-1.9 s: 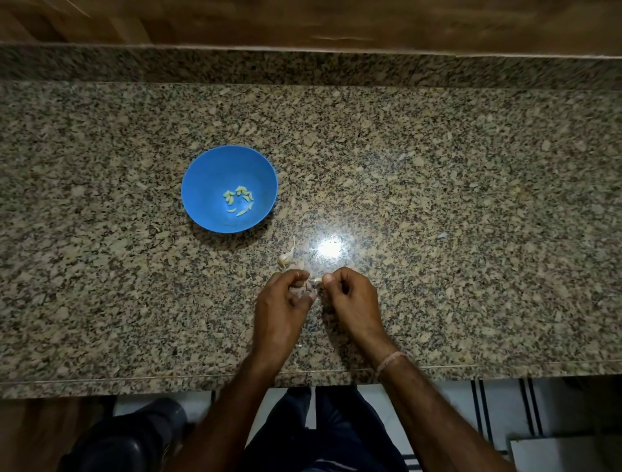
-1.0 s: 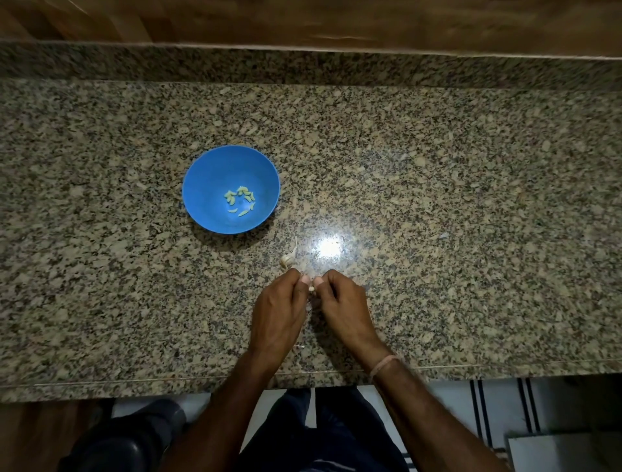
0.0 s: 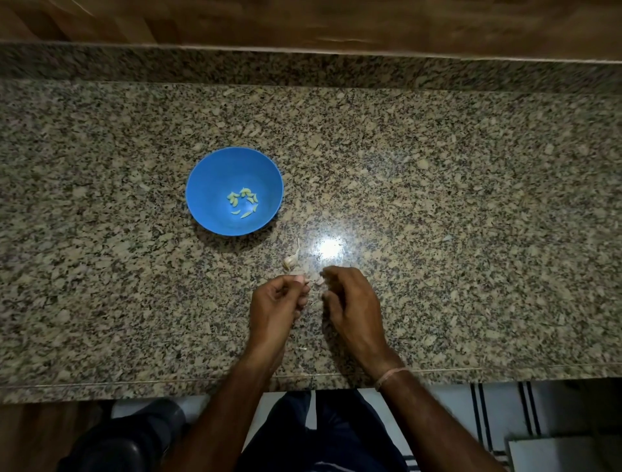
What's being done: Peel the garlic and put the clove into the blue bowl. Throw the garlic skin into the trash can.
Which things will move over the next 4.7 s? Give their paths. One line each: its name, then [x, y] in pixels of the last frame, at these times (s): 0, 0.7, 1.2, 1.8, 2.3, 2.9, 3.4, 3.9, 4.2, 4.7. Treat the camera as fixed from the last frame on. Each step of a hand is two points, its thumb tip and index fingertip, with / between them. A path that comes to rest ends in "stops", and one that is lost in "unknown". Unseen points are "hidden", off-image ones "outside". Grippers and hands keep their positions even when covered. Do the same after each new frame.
small garlic clove: [306, 281] [261, 284] [248, 288] [248, 288] [248, 288] hidden hidden hidden hidden hidden
garlic skin scraps: [319, 280] hidden hidden [305, 295] [301, 311] [136, 437] outside hidden hidden hidden
left hand: [300, 277]/[307, 283] [259, 288]/[260, 280] [326, 298]/[319, 276] [293, 299]/[297, 297] [298, 311]/[299, 315] [142, 434]/[134, 441] outside outside outside outside
right hand: [328, 289]/[324, 275] [317, 280]/[313, 283] [357, 290]/[352, 282] [324, 284]/[313, 256] [340, 289]/[334, 293] [140, 405]/[146, 425] outside outside outside outside

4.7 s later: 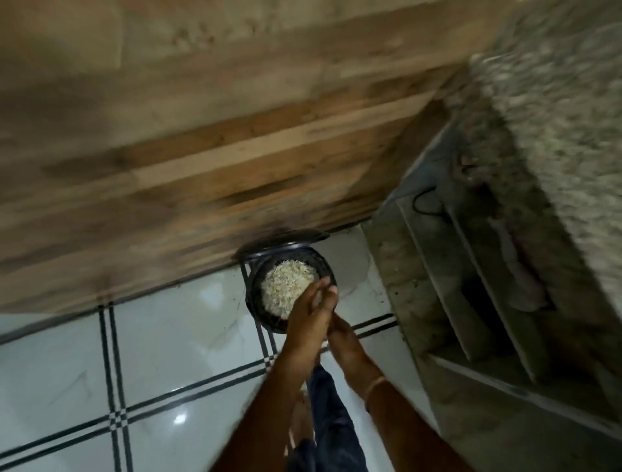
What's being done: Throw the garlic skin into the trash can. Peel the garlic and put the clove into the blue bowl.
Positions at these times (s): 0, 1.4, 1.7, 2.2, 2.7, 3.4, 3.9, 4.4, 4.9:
left hand: [332, 287]/[330, 277] outside outside outside outside outside outside outside outside
right hand: [321, 316]/[309, 316] outside outside outside outside outside outside outside outside

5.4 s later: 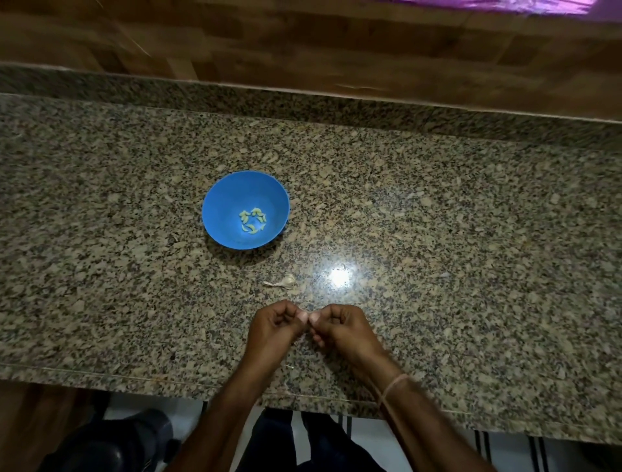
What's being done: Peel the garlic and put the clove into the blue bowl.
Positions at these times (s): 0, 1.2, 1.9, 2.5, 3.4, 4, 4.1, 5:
small garlic clove: [308, 316] [311, 309] [307, 315] [304, 315] [299, 310] [288, 317] [287, 317] [283, 312]
left hand: [305, 314]/[304, 324] [303, 308]/[303, 324] [303, 303]/[308, 322] [296, 315]/[298, 313] [293, 315]/[298, 310] [282, 312]/[289, 313] [283, 311]/[288, 314] [280, 307]/[280, 303]
right hand: [311, 316]/[312, 327] [314, 304]/[321, 322] [316, 308]/[321, 324] [306, 314]/[308, 325] [301, 309]/[302, 315] [289, 317]/[298, 323] [290, 317]/[297, 324] [287, 313]/[286, 311]

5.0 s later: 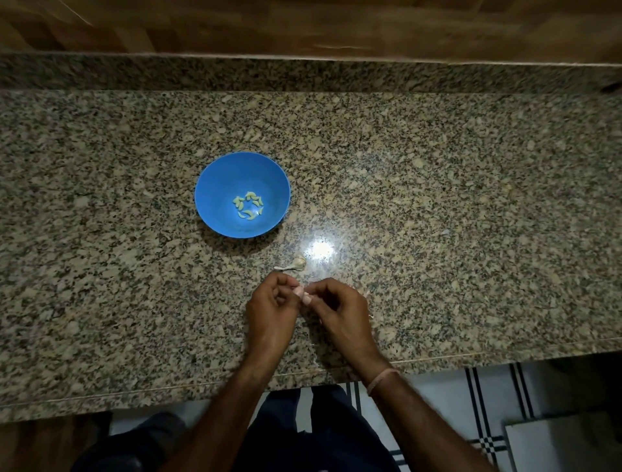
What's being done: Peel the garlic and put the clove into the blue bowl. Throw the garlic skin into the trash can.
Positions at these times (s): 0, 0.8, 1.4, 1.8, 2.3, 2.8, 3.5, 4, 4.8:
small garlic clove: [302, 294] [319, 285] [275, 296] [267, 282] stops
garlic skin scraps: hidden hidden [312, 291] [317, 293] [293, 314] [312, 313] [375, 281] [376, 278] outside
left hand: [298, 290]/[298, 286] [315, 287]/[317, 281] [290, 297]/[281, 285] [311, 295]/[317, 293] [283, 317]/[292, 314] [305, 313]/[312, 314] [366, 280]/[373, 285] [369, 276]/[375, 280] outside
right hand: [307, 294]/[307, 293] [327, 281]/[322, 295] [344, 288]/[339, 284] [348, 296]/[343, 277] [317, 309]/[312, 289] [341, 300]/[338, 303] [440, 230]/[445, 222] [438, 223]/[438, 226] outside

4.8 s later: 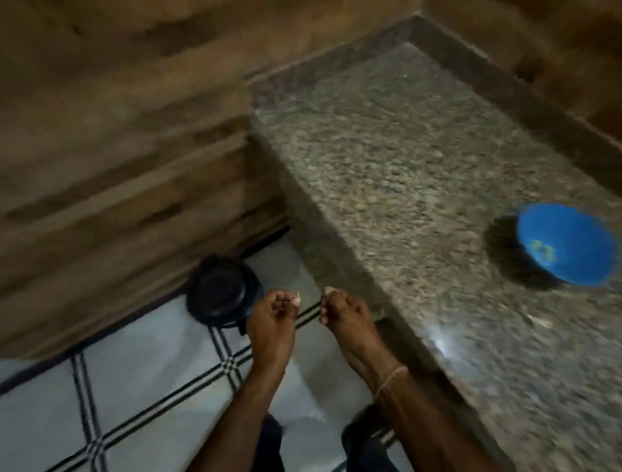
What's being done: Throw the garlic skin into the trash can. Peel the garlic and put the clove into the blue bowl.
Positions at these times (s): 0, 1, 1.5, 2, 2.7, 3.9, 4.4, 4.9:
garlic bulb with stem: [539, 321] [539, 321] [539, 321] [539, 321] [539, 321] hidden [579, 337] [593, 350]
left hand: [298, 299]/[297, 303] [193, 304]/[193, 309] [215, 294]/[217, 300] [245, 271]/[242, 254] [494, 308]/[503, 290] [533, 334]/[554, 328] [583, 337]/[588, 329] [594, 351]/[613, 339]
right hand: [327, 293]/[323, 308] [216, 300]/[214, 301] [212, 279]/[209, 283] [266, 270]/[271, 269] [553, 331]/[563, 316] [551, 358]/[574, 338] [604, 351]/[610, 340] [616, 361]/[621, 351]

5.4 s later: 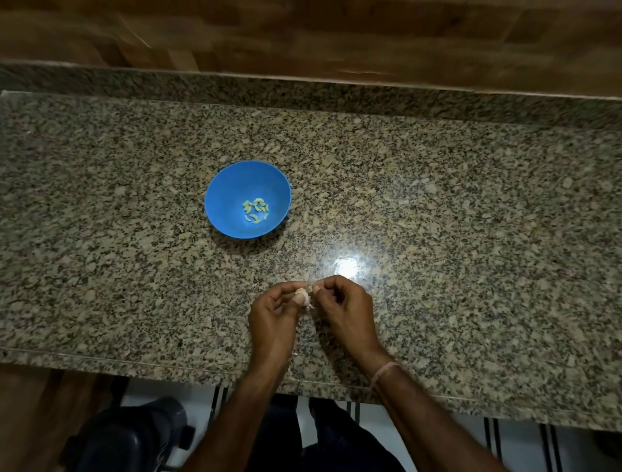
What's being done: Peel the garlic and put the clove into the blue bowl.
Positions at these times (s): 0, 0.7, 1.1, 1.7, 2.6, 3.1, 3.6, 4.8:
garlic bulb with stem: [301, 297] [286, 283] stops
small garlic clove: [312, 287] [308, 316] [307, 319] [300, 310] [295, 312] [294, 312] [293, 310] [297, 306]
left hand: [300, 297]/[303, 286] [292, 317]/[287, 310] [293, 315]/[287, 311] [297, 306]/[299, 312] [291, 306]/[291, 322] [290, 309]/[288, 322] [287, 309]/[288, 320] [293, 302]/[297, 314]
right hand: [317, 288]/[315, 290] [313, 317]/[313, 319] [315, 321]/[313, 326] [302, 313]/[304, 314] [298, 313]/[298, 317] [303, 312]/[301, 320] [300, 312]/[299, 321] [306, 306]/[306, 310]

